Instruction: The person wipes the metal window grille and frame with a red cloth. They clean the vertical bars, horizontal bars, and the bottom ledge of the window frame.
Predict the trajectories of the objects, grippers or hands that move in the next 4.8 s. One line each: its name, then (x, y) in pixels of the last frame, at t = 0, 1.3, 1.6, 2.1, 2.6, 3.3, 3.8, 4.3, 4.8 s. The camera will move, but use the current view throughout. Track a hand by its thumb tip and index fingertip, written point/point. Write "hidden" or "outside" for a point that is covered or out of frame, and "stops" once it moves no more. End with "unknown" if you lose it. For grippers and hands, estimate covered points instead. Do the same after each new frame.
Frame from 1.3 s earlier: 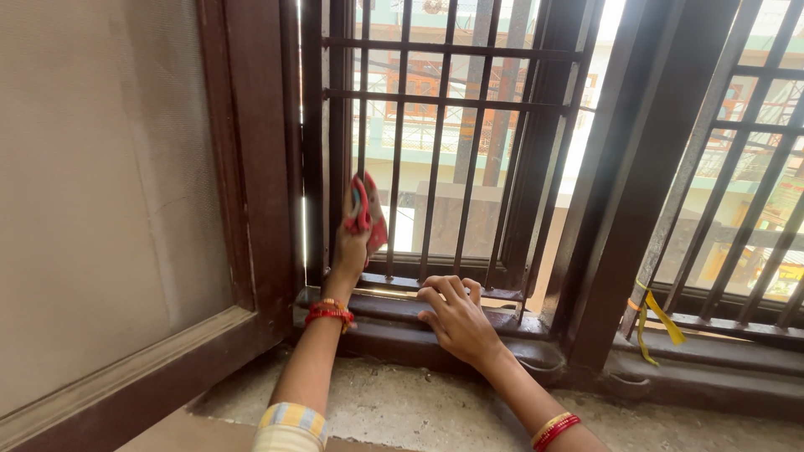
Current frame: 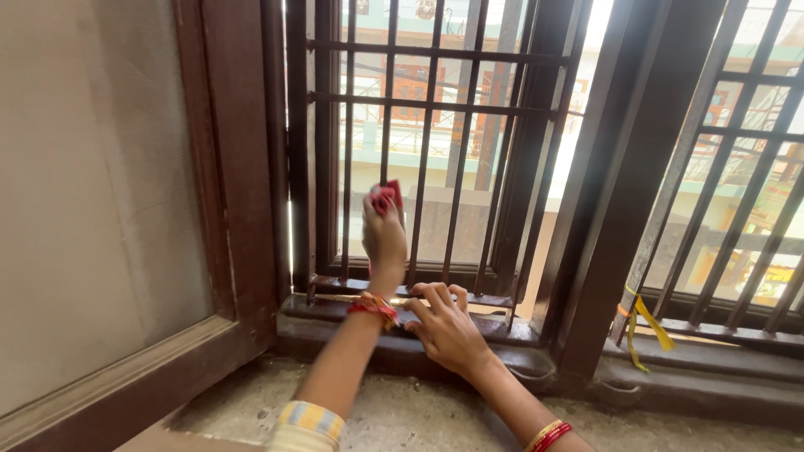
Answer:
red cloth: (386, 201) (385, 246) (388, 256) (366, 282) (366, 287) (367, 140) (393, 159) (384, 241) (391, 236)
left hand: (391, 198)/(376, 188) (391, 239)/(393, 241) (394, 262)/(363, 223) (405, 297)/(402, 265) (389, 285)/(397, 283) (387, 140)/(374, 103) (400, 172)/(391, 155) (387, 240)/(376, 218) (398, 238)/(387, 199)

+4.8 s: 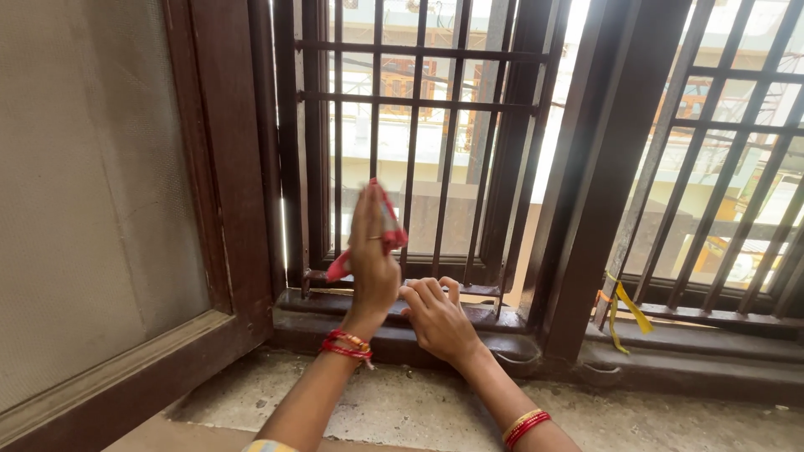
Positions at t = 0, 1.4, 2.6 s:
red cloth: (381, 229) (408, 239) (528, 117)
left hand: (387, 230)/(376, 192) (410, 230)/(418, 240) (408, 242)/(403, 228)
right hand: (406, 309)/(404, 292) (407, 305)/(406, 292) (530, 145)/(547, 104)

